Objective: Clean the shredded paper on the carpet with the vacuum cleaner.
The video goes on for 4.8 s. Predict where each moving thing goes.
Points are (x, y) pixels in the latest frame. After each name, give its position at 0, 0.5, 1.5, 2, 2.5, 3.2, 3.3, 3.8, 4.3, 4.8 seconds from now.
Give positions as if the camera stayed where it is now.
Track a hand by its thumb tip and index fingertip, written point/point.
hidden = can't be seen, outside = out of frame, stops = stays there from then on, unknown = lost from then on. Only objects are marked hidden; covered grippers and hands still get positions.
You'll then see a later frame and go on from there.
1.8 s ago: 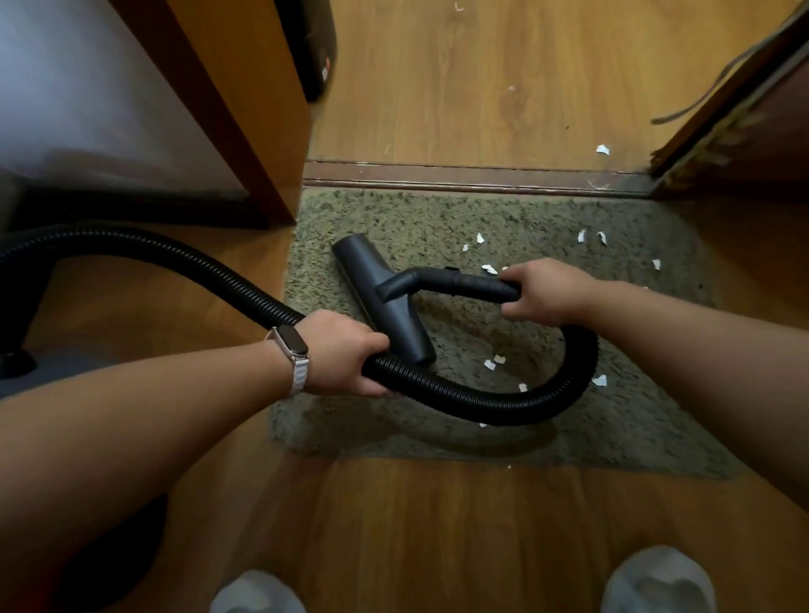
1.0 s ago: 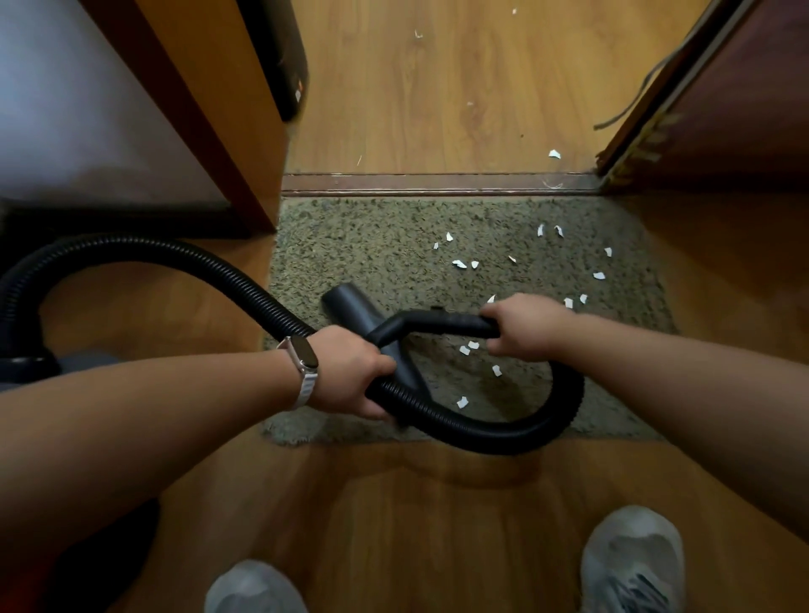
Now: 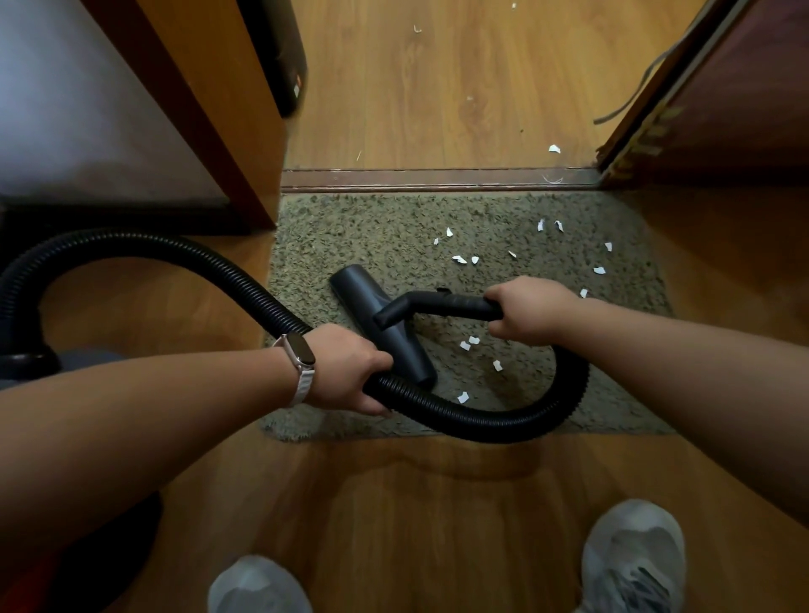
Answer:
black vacuum hose with floor nozzle: (430, 303) (489, 245) (477, 231) (500, 234) (489, 246) (517, 269) (518, 264) (505, 295) (525, 323) (501, 345)
left hand: (392, 404)/(379, 371) (403, 349)/(378, 323) (426, 332)/(400, 306) (423, 335)/(397, 308) (427, 340)/(400, 311) (456, 361)/(430, 326) (460, 355)/(433, 323) (485, 407)/(452, 375) (518, 427)/(486, 396) (512, 469)/(481, 434)
right hand: (491, 323)/(494, 314) (533, 287)/(539, 282) (525, 271)/(528, 265) (542, 280)/(546, 273) (540, 287)/(539, 278) (574, 305)/(578, 299) (573, 300)/(581, 294) (564, 317)/(569, 306) (593, 333)/(590, 320) (569, 350)/(567, 335)

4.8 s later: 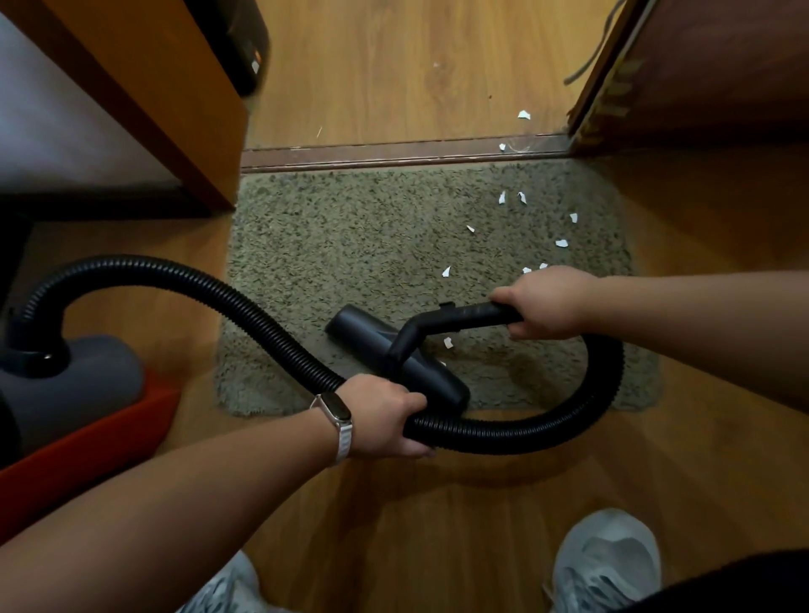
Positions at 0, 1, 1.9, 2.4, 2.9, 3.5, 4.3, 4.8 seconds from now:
black vacuum hose with floor nozzle: (436, 321) (518, 258) (521, 247) (468, 251) (485, 257) (553, 249) (514, 275) (514, 256)
left hand: (436, 443)/(414, 409) (473, 402)/(442, 371) (462, 382)/(437, 354) (444, 406)/(419, 373) (454, 390)/(428, 361) (481, 385)/(451, 353) (473, 401)/(446, 365) (474, 383)/(449, 349)
right hand: (507, 326)/(506, 311) (586, 283)/(588, 275) (577, 282)/(582, 275) (519, 286)/(532, 279) (546, 282)/(555, 276) (614, 287)/(617, 281) (578, 302)/(583, 296) (578, 287)/(584, 282)

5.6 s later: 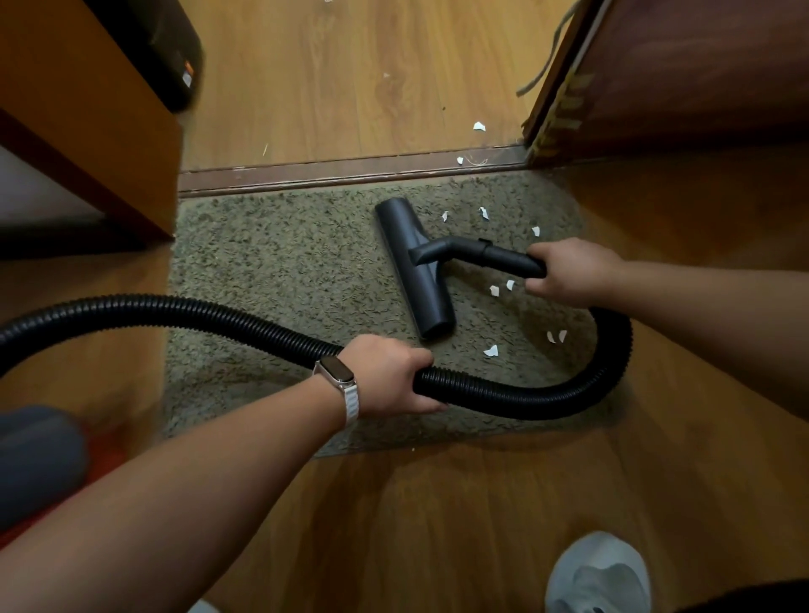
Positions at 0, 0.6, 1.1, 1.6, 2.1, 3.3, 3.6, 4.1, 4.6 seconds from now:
black vacuum hose with floor nozzle: (469, 249) (500, 243) (531, 209) (478, 214) (544, 231) (583, 234) (599, 251) (534, 229) (483, 180)
left hand: (447, 396)/(419, 367) (454, 388)/(425, 356) (455, 375)/(418, 344) (449, 377)/(413, 353) (460, 372)/(426, 344) (471, 369)/(436, 341) (480, 378)/(446, 348) (460, 375)/(430, 343) (415, 352)/(383, 327)
right hand: (525, 280)/(530, 273) (555, 274)/(557, 266) (572, 251)/(580, 245) (527, 248)/(533, 239) (587, 272)/(598, 267) (624, 280)/(636, 276) (640, 297)/(653, 294) (579, 267)/(591, 265) (517, 223)/(527, 217)

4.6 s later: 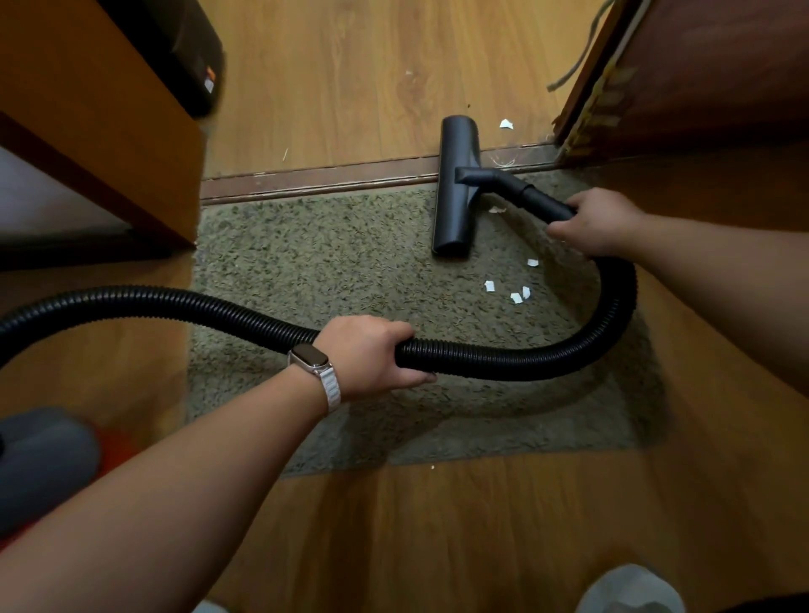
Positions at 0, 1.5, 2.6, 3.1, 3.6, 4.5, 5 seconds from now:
black vacuum hose with floor nozzle: (509, 187) (588, 233) (511, 264) (627, 250) (620, 268) (609, 247) (591, 241)
left hand: (435, 371)/(402, 342) (478, 378)/(444, 344) (475, 392)/(444, 355) (508, 386)/(466, 350) (529, 402)/(492, 360) (508, 392)/(470, 355) (498, 396)/(462, 358)
right hand: (546, 231)/(557, 223) (631, 275)/(641, 270) (575, 292)/(578, 288) (674, 294)/(680, 283) (668, 310)/(677, 306) (662, 290)/(671, 283) (638, 280)/(649, 274)

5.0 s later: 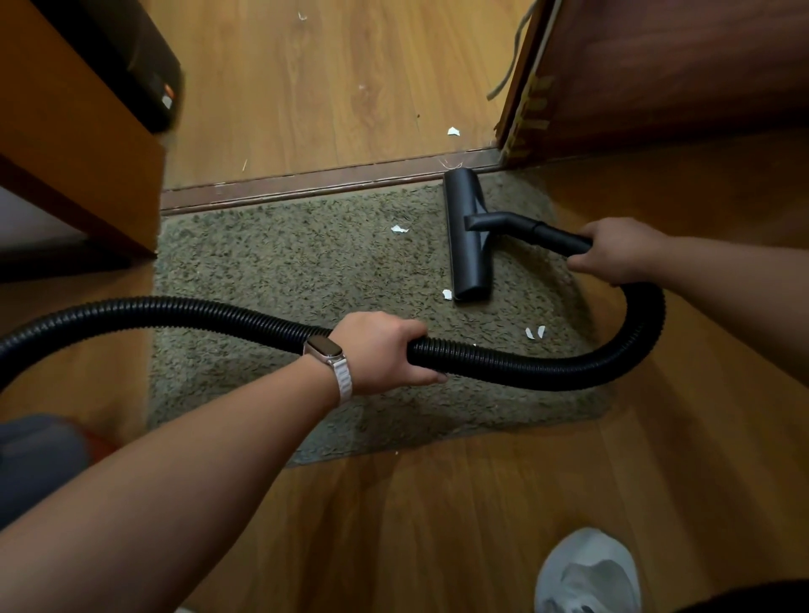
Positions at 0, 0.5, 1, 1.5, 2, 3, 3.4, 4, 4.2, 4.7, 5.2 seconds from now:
black vacuum hose with floor nozzle: (522, 227) (482, 222) (427, 220) (385, 248) (462, 238) (411, 272) (377, 292) (448, 261) (440, 258) (446, 259) (407, 273)
left hand: (445, 372)/(414, 342) (425, 379)/(392, 350) (395, 379)/(365, 349) (386, 385)/(358, 354) (414, 377)/(384, 346) (412, 411)/(382, 380) (388, 415)/(360, 382) (412, 401)/(381, 370) (412, 404)/(379, 373) (410, 400)/(379, 370) (395, 412)/(370, 380)
right hand: (569, 262)/(579, 257) (528, 252)/(539, 246) (478, 245)/(488, 237) (445, 264)/(449, 255) (519, 265)/(523, 256) (473, 290)/(476, 284) (444, 302)/(446, 292) (509, 283)/(513, 276) (502, 280)/(507, 274) (509, 282)/(512, 275) (470, 293)/(475, 283)

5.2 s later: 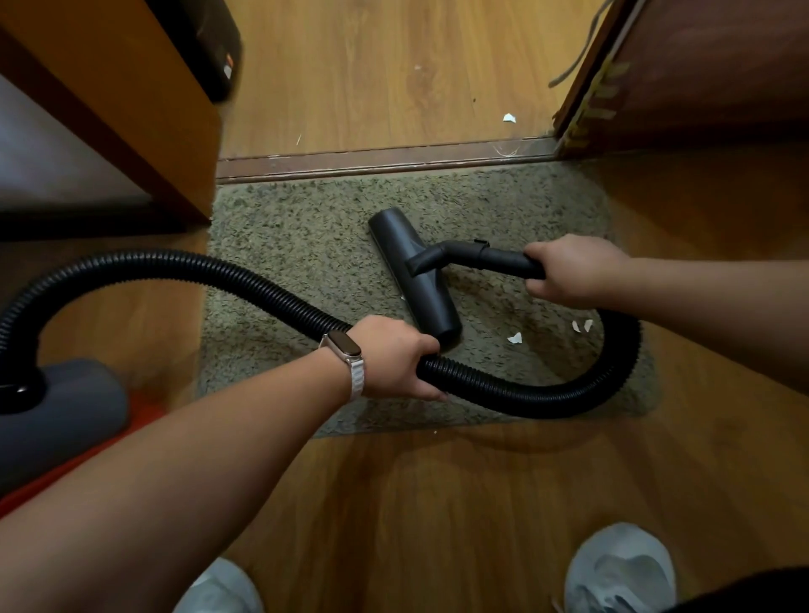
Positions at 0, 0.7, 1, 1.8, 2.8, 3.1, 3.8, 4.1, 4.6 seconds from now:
black vacuum hose with floor nozzle: (466, 254) (483, 256) (526, 248) (591, 272) (554, 305) (599, 295) (608, 244) (599, 259) (582, 290)
left hand: (448, 390)/(422, 357) (454, 383)/(427, 350) (474, 381)/(446, 350) (525, 398)/(497, 365) (516, 425)/(490, 384) (528, 425)/(496, 386) (524, 409)/(492, 372) (523, 403)/(492, 368) (518, 408)/(492, 373)
right hand: (526, 279)/(532, 270) (544, 279)/(549, 273) (585, 279)/(588, 274) (660, 306)/(654, 298) (620, 336)/(624, 330) (662, 330)/(658, 324) (658, 286)/(666, 277) (661, 298)/(659, 289) (651, 326)/(645, 319)

